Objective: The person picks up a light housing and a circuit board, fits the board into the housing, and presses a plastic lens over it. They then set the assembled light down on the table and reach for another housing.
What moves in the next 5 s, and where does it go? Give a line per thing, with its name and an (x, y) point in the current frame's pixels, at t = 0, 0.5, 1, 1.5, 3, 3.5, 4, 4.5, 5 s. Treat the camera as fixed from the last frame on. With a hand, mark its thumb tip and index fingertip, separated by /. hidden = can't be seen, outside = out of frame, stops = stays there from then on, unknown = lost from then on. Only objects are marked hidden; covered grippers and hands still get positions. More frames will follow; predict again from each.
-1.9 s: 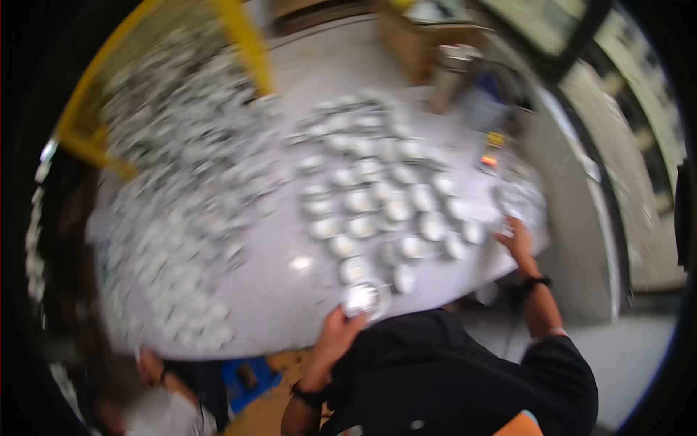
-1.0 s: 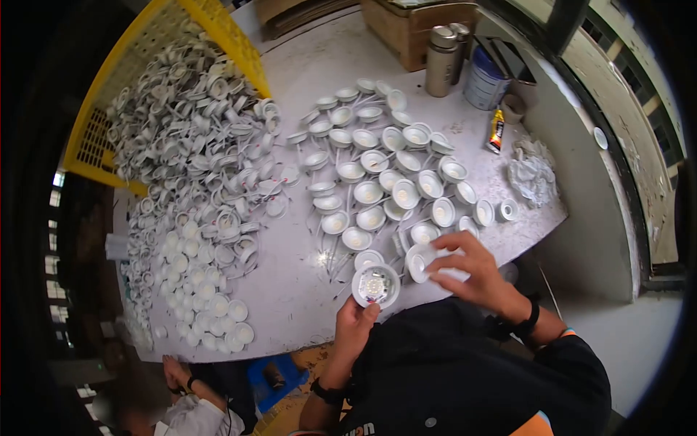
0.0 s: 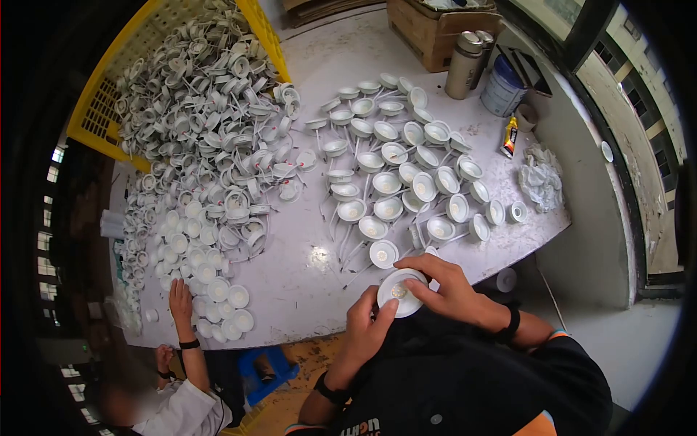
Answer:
white round light housing with wire: (401, 292) (404, 296) (404, 294) (403, 295) (433, 253) (444, 220) stops
white plastic lens cup: (401, 291) (407, 297) (404, 294) (402, 294) (433, 252) (444, 220) stops
white round light housing with wire: hidden hidden hidden hidden hidden hidden hidden (278, 250) (375, 289)
left hand: (395, 300)/(391, 293) (402, 304)/(388, 296) (400, 301)/(390, 294) (396, 298)/(392, 291) (424, 260)/(415, 258) (438, 217)/(424, 216) (323, 226)/(324, 227) (274, 252)/(266, 250) (365, 301)/(368, 286)
right hand: (409, 284)/(399, 264) (412, 295)/(395, 276) (410, 296)/(394, 278) (404, 291)/(394, 267) (444, 251)/(436, 235) (473, 233)/(471, 219) (450, 241)/(445, 231) (387, 280)/(377, 268) (380, 280)/(374, 271)

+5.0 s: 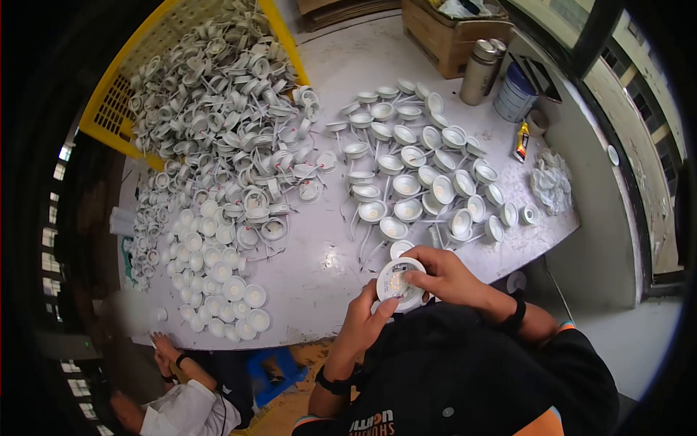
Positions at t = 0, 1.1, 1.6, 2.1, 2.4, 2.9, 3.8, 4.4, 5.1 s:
white round light housing with wire: (401, 284) (457, 270) (455, 271) (452, 269) (447, 272) (454, 268) (452, 274) (452, 263) (406, 190)
white plastic lens cup: (529, 215) (538, 211) (539, 211) (477, 255) (472, 259) (462, 262) (457, 270) (456, 258) (407, 189)
left hand: (392, 296)/(392, 282) (443, 274)/(444, 274) (440, 273)/(442, 276) (441, 277)/(441, 277) (436, 280)/(437, 278) (448, 279)/(444, 266) (447, 281)/(438, 267) (443, 268)/(439, 260) (400, 193)/(393, 201)
right hand: (406, 275)/(399, 267) (525, 224)/(537, 204) (528, 219)/(538, 205) (461, 290)/(457, 245) (460, 285)/(457, 238) (454, 263)/(447, 239) (461, 266)/(450, 249) (459, 253)/(447, 241) (460, 236)/(456, 217)

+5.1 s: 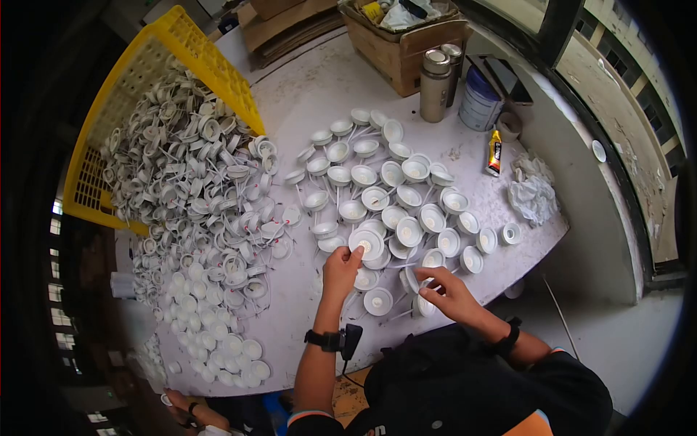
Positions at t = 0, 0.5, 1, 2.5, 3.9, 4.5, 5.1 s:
white round light housing with wire: (366, 244) (372, 222) stops
white plastic lens cup: (366, 244) (372, 222) stops
white round light housing with wire: hidden hidden (247, 293) (398, 349) (406, 321) (403, 332) (408, 340)
white plastic lens cup: hidden hidden hidden (511, 270) (515, 230) (404, 341) (408, 343)
left hand: (360, 249)/(356, 255) (371, 222)/(361, 232) (241, 290)/(244, 290) (391, 370)/(386, 354) (401, 338)/(402, 328) (399, 353)/(397, 340) (403, 349)/(399, 338)
right hand: (421, 291)/(417, 271) (420, 300)/(412, 289) (406, 315)/(399, 304) (391, 366)/(383, 346) (505, 238)/(514, 222) (414, 356)/(403, 315) (412, 340)/(402, 315)

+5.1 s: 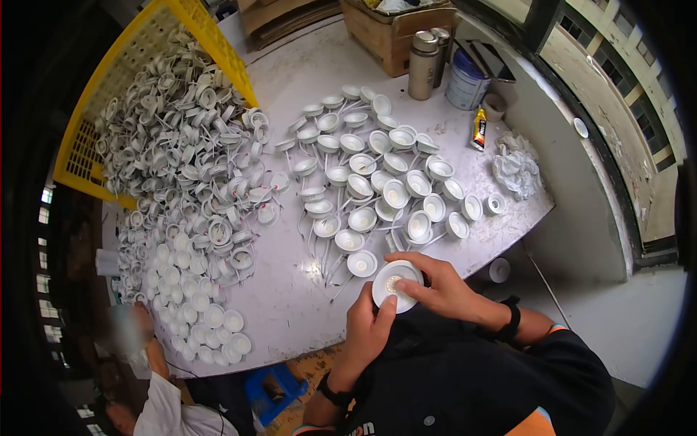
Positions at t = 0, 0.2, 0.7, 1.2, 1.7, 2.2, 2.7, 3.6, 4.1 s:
white round light housing with wire: (397, 287) (397, 289) (398, 278) (323, 202) (333, 165) stops
white plastic lens cup: (397, 286) (397, 288) (398, 277) (323, 201) (333, 165) stops
white round light housing with wire: hidden hidden hidden hidden hidden hidden (219, 289) (345, 309) (370, 297)
left hand: (392, 296)/(388, 286) (390, 297)/(384, 288) (389, 286)/(381, 278) (316, 203)/(314, 207) (329, 163)/(320, 172) (279, 222)/(280, 222) (223, 293)/(214, 292) (321, 315)/(315, 286) (363, 316)/(360, 308)
right hand: (401, 284)/(390, 259) (405, 285)/(389, 264) (405, 278)/(392, 257) (403, 239)/(399, 215) (408, 247)/(402, 233) (398, 261)/(388, 246) (382, 299)/(371, 285) (341, 314)/(331, 292) (361, 310)/(358, 291)

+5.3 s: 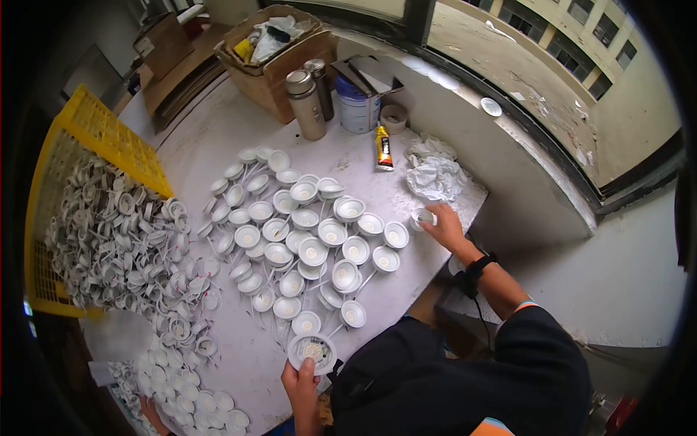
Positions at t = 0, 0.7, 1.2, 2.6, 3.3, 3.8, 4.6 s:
white round light housing with wire: (311, 354) (309, 362) (316, 361) (319, 362) (322, 352) (293, 320) (286, 281)
white plastic lens cup: (425, 218) (304, 363) (313, 362) (318, 362) (321, 352) (293, 321) (286, 281)
left hand: (306, 358)/(309, 351) (300, 372)/(309, 362) (312, 373)/(314, 359) (311, 363)/(310, 352) (321, 357)/(312, 346) (287, 330)/(285, 328) (216, 322)/(213, 324)
right hand: (423, 226)/(428, 209) (322, 374)/(289, 346) (311, 356)/(296, 333) (323, 353)/(308, 338) (322, 345)/(308, 333) (318, 331)/(310, 309) (322, 328)/(308, 317)

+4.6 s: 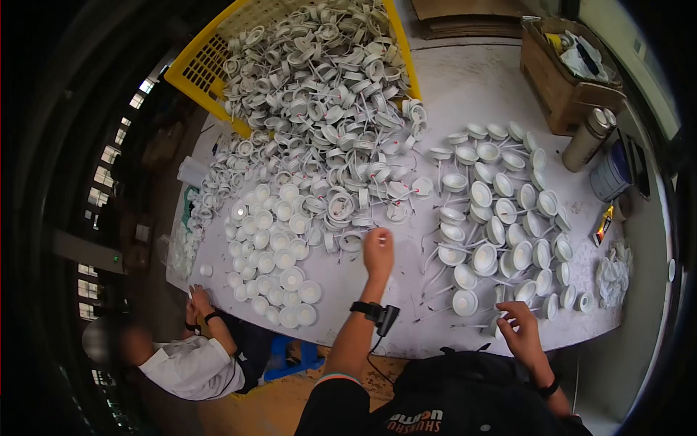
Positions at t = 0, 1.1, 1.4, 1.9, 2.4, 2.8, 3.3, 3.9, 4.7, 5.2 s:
white round light housing with wire: (351, 241) (389, 273) (433, 347) (473, 343) (494, 337) (473, 338) (475, 341) (484, 335) (499, 351) (493, 355)
white plastic lens cup: hidden hidden hidden (589, 307) (589, 307) (588, 305) (586, 303) (590, 300) (502, 351) (496, 357)
left hand: (392, 234)/(387, 233) (382, 272)/(375, 264) (428, 345)/(426, 326) (458, 359)/(453, 346) (480, 356)/(478, 343) (469, 337)/(470, 329) (471, 342)/(472, 335) (477, 339)/(477, 333) (491, 355)/(492, 343) (488, 353)/(484, 345)
right hand: (500, 322)/(500, 306) (473, 352)/(472, 337) (447, 358)/(448, 337) (474, 350)/(476, 334) (487, 348)/(491, 325) (578, 309)/(587, 298) (575, 311)/(592, 296) (582, 309)/(596, 296) (505, 354)/(510, 324) (501, 358)/(505, 333)

